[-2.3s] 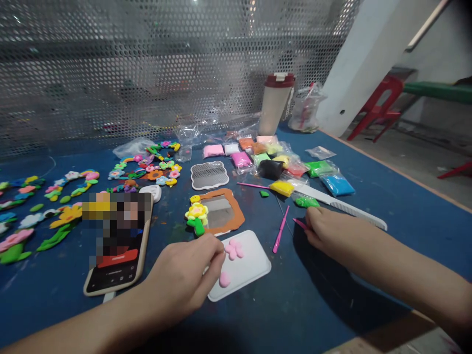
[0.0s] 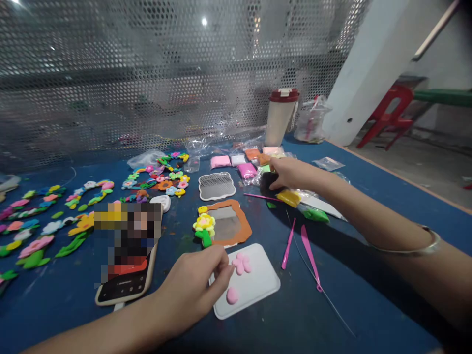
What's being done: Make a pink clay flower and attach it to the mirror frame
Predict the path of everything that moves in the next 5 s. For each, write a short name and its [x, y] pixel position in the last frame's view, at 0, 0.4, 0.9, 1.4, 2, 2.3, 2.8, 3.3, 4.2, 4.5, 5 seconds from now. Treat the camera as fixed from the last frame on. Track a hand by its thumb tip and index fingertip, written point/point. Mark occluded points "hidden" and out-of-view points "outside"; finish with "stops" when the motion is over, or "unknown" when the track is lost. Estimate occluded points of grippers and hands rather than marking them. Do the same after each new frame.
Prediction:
bag of magenta clay: [247, 171] [247, 171] [247, 171] [247, 171] [243, 172] [244, 173] [246, 168] [197, 210] [216, 219] [214, 222] [215, 231]
right hand: [269, 179]/[269, 172] [286, 168]/[283, 163] [295, 205]/[285, 199] [253, 184]/[250, 177] [251, 185]/[246, 177] [249, 186]/[246, 177] [249, 174]/[249, 166] [224, 201]/[242, 213] [212, 234]/[237, 249] [213, 231]/[238, 252] [206, 234]/[228, 256]

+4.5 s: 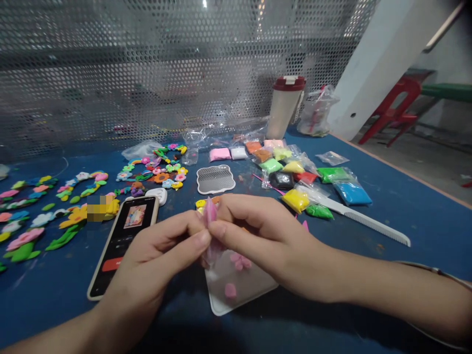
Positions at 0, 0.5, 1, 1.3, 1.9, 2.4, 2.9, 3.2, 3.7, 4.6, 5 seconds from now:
bag of magenta clay: [211, 218] [211, 229] [212, 244] [209, 231] [223, 210] [224, 210] [223, 212] [222, 211] [221, 218] [231, 194] [233, 194]
left hand: [209, 234]/[205, 266] [214, 239]/[221, 264] [210, 230]/[215, 265] [196, 220]/[201, 250] [201, 218]/[203, 216] [208, 222]/[207, 225] [206, 221]/[204, 226] [201, 220]/[200, 226] [201, 222]/[203, 229] [195, 202]/[199, 212] [198, 199]/[198, 200]
right hand: [209, 228]/[238, 254] [202, 232]/[225, 257] [209, 230]/[232, 263] [222, 202]/[239, 225] [213, 219]/[212, 194] [213, 217]/[212, 199] [209, 223]/[208, 204] [212, 218]/[210, 202] [208, 228]/[209, 212] [223, 195]/[226, 183] [224, 195]/[226, 183]

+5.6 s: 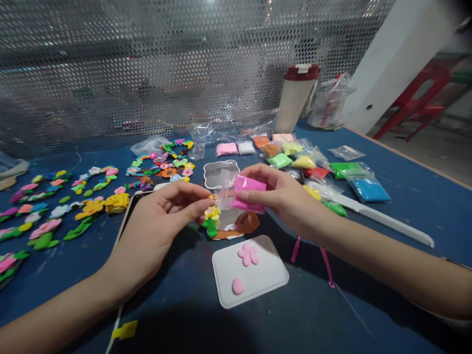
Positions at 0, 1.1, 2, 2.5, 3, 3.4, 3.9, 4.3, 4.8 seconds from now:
bag of magenta clay: [246, 192] [238, 215] [244, 204] [244, 204] [241, 204] [241, 211] [239, 215] [238, 225] [239, 238]
left hand: [212, 201]/[208, 197] [215, 221]/[220, 227] [202, 191]/[201, 192] [202, 194]/[203, 199] [204, 191]/[206, 198] [216, 200]/[216, 209] [221, 211]/[218, 229] [224, 212]/[224, 222] [227, 218]/[225, 229]
right hand: [238, 195]/[240, 181] [227, 224]/[227, 208] [233, 204]/[236, 194] [234, 203]/[236, 189] [236, 205]/[241, 197] [234, 203]/[238, 198] [230, 217]/[226, 210] [234, 200]/[232, 208] [235, 211]/[243, 228]

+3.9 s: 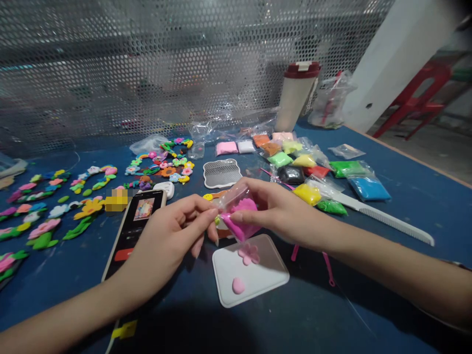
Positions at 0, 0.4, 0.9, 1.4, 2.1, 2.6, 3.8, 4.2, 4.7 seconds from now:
bag of magenta clay: [239, 214] [238, 224] [239, 237] [268, 210] [269, 189] stops
left hand: [221, 210]/[218, 228] [224, 211]/[224, 221] [227, 217]/[225, 229] [236, 199]/[240, 198] [251, 234]/[246, 243] [248, 248]/[255, 251] [247, 260]/[250, 253] [243, 266]/[253, 254] [242, 257]/[251, 249]
right hand: [230, 216]/[226, 210] [234, 199]/[232, 208] [235, 210]/[244, 227] [255, 181]/[261, 193] [278, 212]/[271, 208] [276, 227]/[271, 236] [277, 231]/[272, 241] [276, 230]/[271, 240] [273, 241]/[263, 246]

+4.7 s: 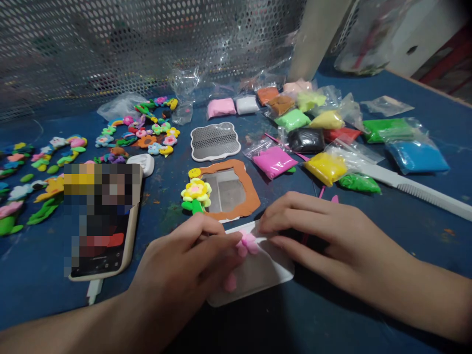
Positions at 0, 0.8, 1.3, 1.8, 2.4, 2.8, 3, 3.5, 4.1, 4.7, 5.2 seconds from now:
long thin wire: [393, 333] [393, 333] [393, 333] [393, 333] [393, 333] [393, 333] [393, 333] [410, 321] [433, 305] hidden hidden
left hand: [231, 254]/[243, 244] [243, 253]/[228, 247] [244, 253]/[230, 248] [244, 252]/[230, 248] [237, 266]/[232, 240] [237, 262]/[242, 233] [238, 261]/[242, 239] [240, 265]/[241, 239] [240, 266]/[239, 238] [231, 255]/[243, 237] [251, 249]/[244, 277]
right hand: [276, 236]/[261, 242] [257, 241]/[245, 254] [259, 237]/[245, 250] [258, 239]/[244, 254] [311, 193]/[300, 193] [350, 206]/[360, 220] [344, 233]/[363, 243] [385, 270]/[361, 270] [368, 239]/[379, 252] unknown

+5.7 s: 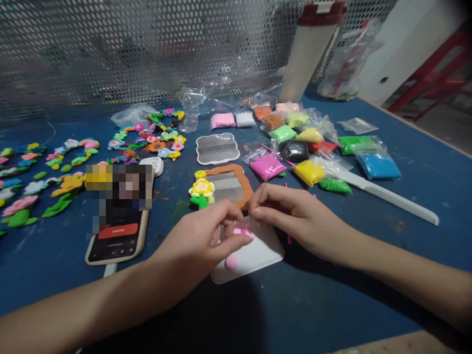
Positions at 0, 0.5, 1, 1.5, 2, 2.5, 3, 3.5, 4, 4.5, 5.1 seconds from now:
long thin wire: [296, 133] [282, 125] [280, 123] [275, 122] [285, 140] [290, 151] [307, 140] [310, 155] [307, 169] [314, 178] [313, 199]
left hand: [247, 235]/[241, 231] [242, 246]/[234, 228] [240, 245]/[236, 235] [240, 243]/[234, 235] [241, 243]/[238, 227] [239, 244]/[233, 232] [241, 245]/[231, 234] [238, 244]/[232, 234] [241, 244]/[233, 229] [235, 238]/[236, 217] [225, 230]/[237, 215]
right hand: [252, 212]/[256, 222] [248, 217]/[254, 228] [246, 218]/[250, 229] [244, 220]/[248, 232] [251, 204]/[252, 216] [245, 216]/[246, 228] [244, 218]/[241, 228] [243, 223]/[241, 233] [248, 216]/[243, 225] [250, 216]/[243, 221] [254, 228]/[238, 233]

